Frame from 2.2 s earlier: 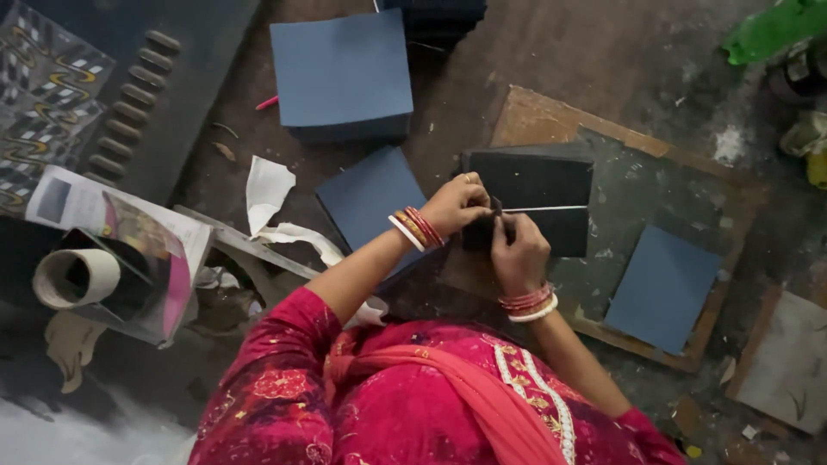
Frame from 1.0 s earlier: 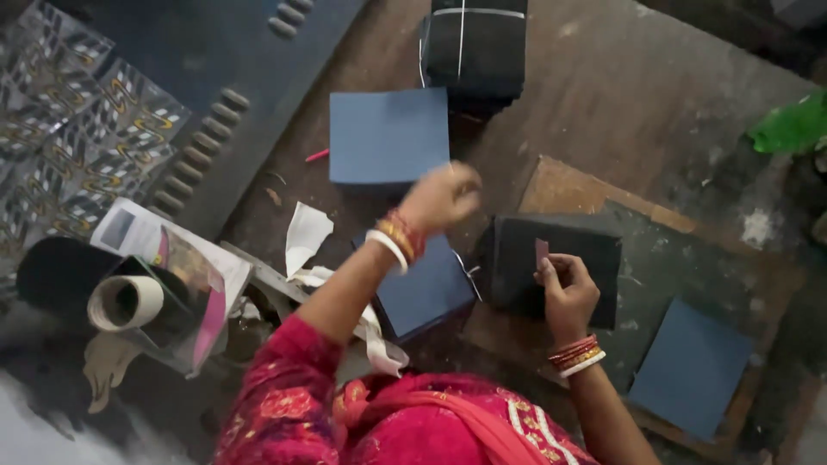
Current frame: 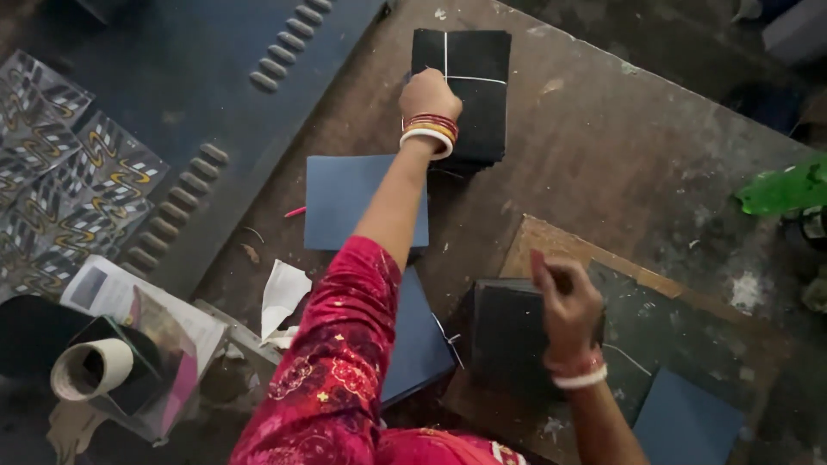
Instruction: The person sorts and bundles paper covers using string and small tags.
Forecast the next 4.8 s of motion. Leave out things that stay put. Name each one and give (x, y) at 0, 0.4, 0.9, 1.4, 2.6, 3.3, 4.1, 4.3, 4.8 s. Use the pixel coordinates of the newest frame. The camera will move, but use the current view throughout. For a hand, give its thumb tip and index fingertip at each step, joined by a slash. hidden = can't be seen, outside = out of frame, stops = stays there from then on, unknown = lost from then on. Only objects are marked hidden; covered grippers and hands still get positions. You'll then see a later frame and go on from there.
small reddish cutting blade: (536, 265) (531, 236) (525, 202) (519, 168) (506, 125) (478, 93) (612, 225) (679, 274) (641, 341)
bunch of white strings: (455, 76) (445, 102) (446, 103) (445, 95) (483, 107) (467, 89) (281, 111) hidden hidden
left hand: (436, 90)/(435, 93) (448, 113)/(446, 123) (443, 112)/(443, 131) (432, 112)/(450, 119) (461, 97)/(457, 102) (471, 99)/(465, 103) (257, 80)/(272, 102) (247, 304)/(254, 311) outside/(327, 452)
right hand: (545, 264)/(546, 259) (475, 118)/(477, 108) (458, 101)/(459, 94) (526, 177)/(526, 174) (508, 135)/(511, 133) (479, 104)/(486, 107) (615, 234)/(614, 233) (684, 289)/(683, 292) (642, 349)/(650, 352)

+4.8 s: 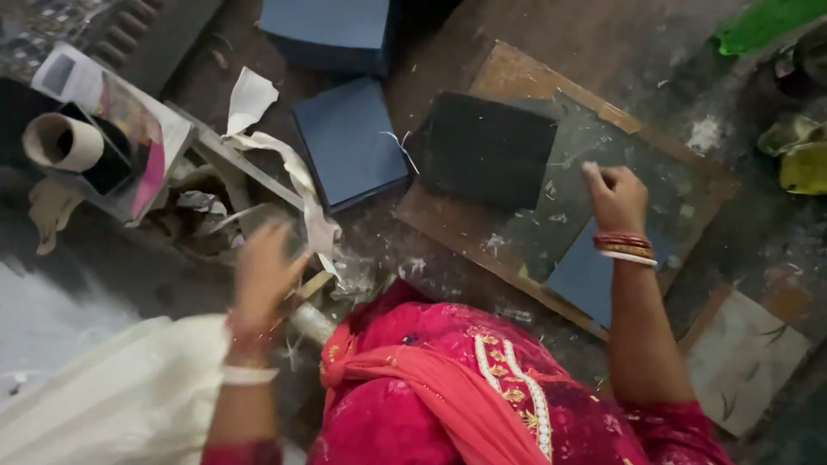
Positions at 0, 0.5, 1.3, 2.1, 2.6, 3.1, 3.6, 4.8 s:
stack of black paper covers: (488, 149) (488, 149) (488, 149) (488, 149) (488, 149) (494, 161) (440, 147) (199, 56)
white string: (402, 147) (407, 168) hidden hidden hidden hidden hidden hidden
left hand: (302, 264)/(281, 243) (392, 170)/(390, 178) (157, 328)/(127, 321) (295, 150)/(282, 143) (405, 175)/(396, 156) (461, 136)/(457, 159) (415, 158)/(391, 132) (296, 3)/outside
right hand: (588, 174)/(596, 183) (641, 372)/(634, 364) (658, 445)/(668, 460) outside (637, 301)/(643, 295) (532, 182)/(541, 173) (510, 163)/(502, 150) outside

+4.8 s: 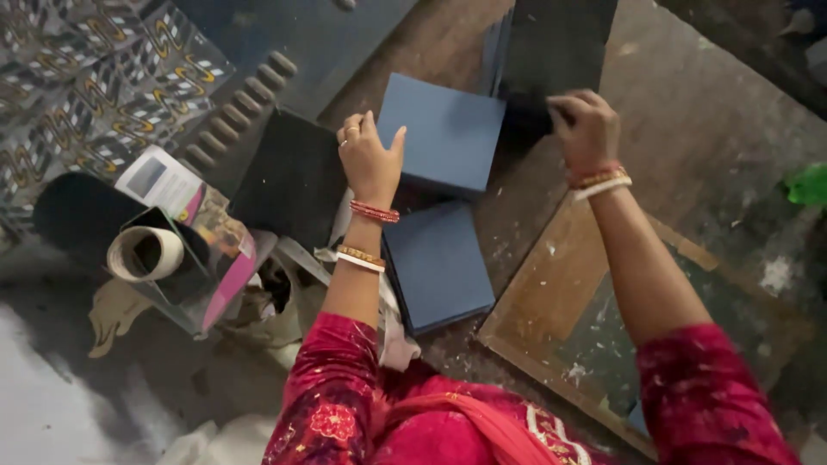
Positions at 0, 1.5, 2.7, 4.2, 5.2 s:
blue paper cover: hidden (468, 241) (515, 300) (512, 287) (403, 230)
blue paper cover: hidden (561, 31) (613, 269) (587, 296) (450, 283)
left hand: (400, 128)/(375, 114) (415, 254)/(412, 239) (475, 301)/(470, 274) (490, 298)/(497, 276) (398, 293)/(394, 310)
right hand: (560, 109)/(560, 97) (570, 68)/(576, 64) (653, 314)/(659, 297) (640, 339)/(642, 321) (558, 274)/(551, 269)

